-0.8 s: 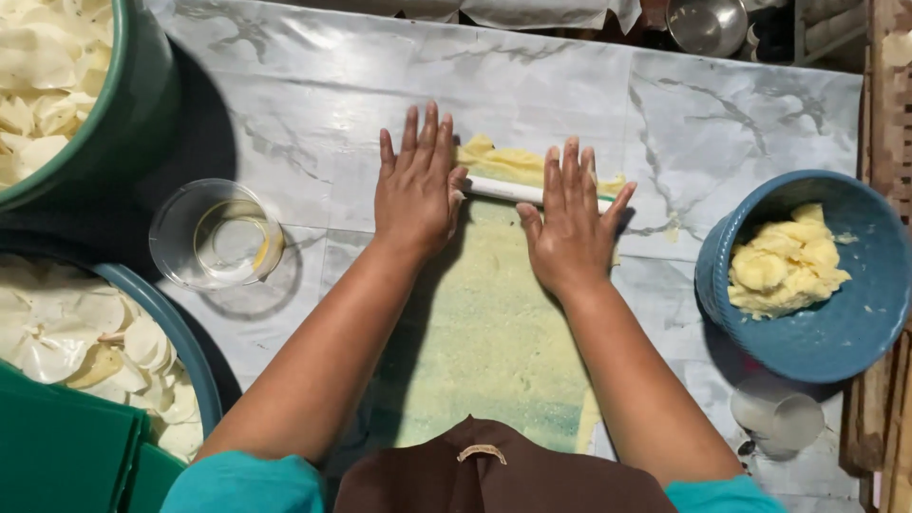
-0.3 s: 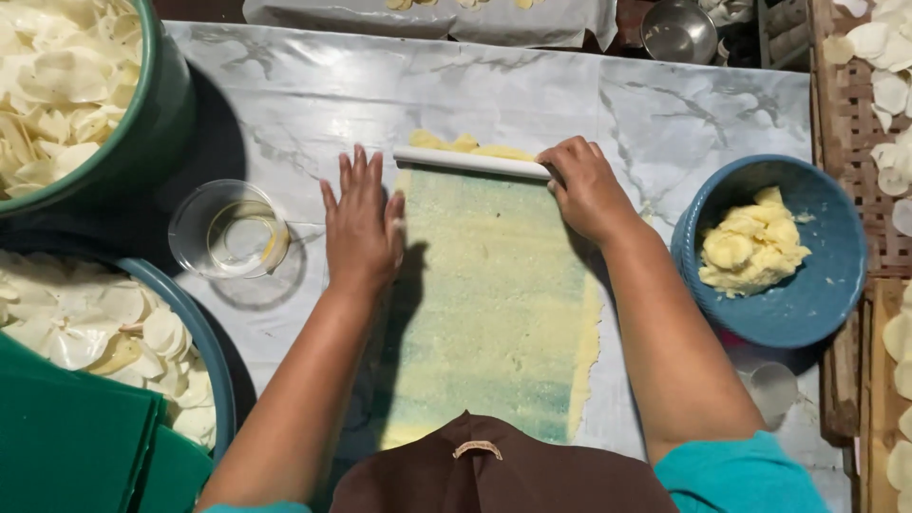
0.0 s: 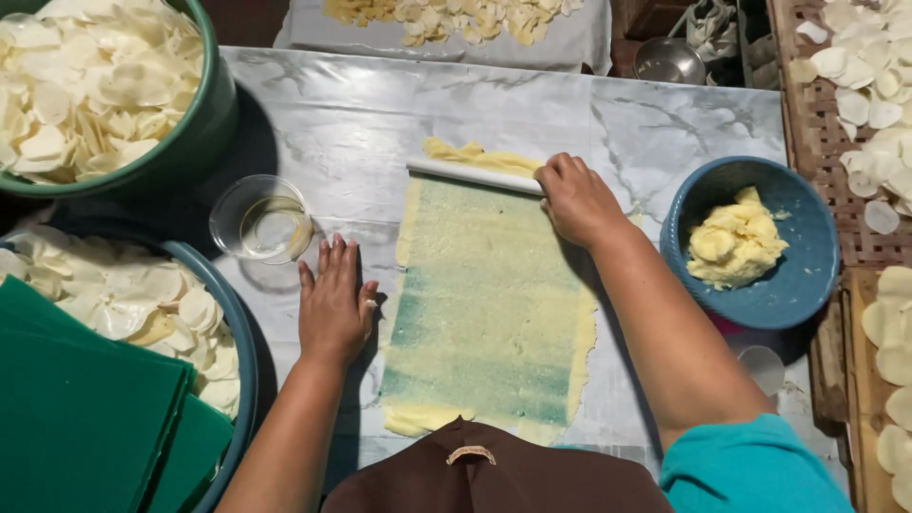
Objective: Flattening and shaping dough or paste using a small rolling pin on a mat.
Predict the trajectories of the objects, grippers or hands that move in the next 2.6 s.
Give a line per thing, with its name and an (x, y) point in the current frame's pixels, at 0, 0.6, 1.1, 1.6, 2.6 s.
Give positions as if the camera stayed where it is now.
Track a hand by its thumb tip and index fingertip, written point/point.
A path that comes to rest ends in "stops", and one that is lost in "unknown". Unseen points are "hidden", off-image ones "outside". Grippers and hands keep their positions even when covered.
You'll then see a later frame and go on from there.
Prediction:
white rolling pin: (489, 177) (626, 254) (639, 288) stops
small translucent plastic cup: (758, 370) (758, 370) (758, 370) (694, 379) (558, 412)
left hand: (377, 283)/(351, 242) (377, 282)/(356, 249) (374, 281)/(358, 255) (375, 273)/(363, 251) (375, 278)/(370, 256)
right hand: (544, 209)/(543, 182) (628, 314)/(646, 287) (687, 359)/(717, 330) (682, 404)/(687, 399) (571, 430)/(570, 397)

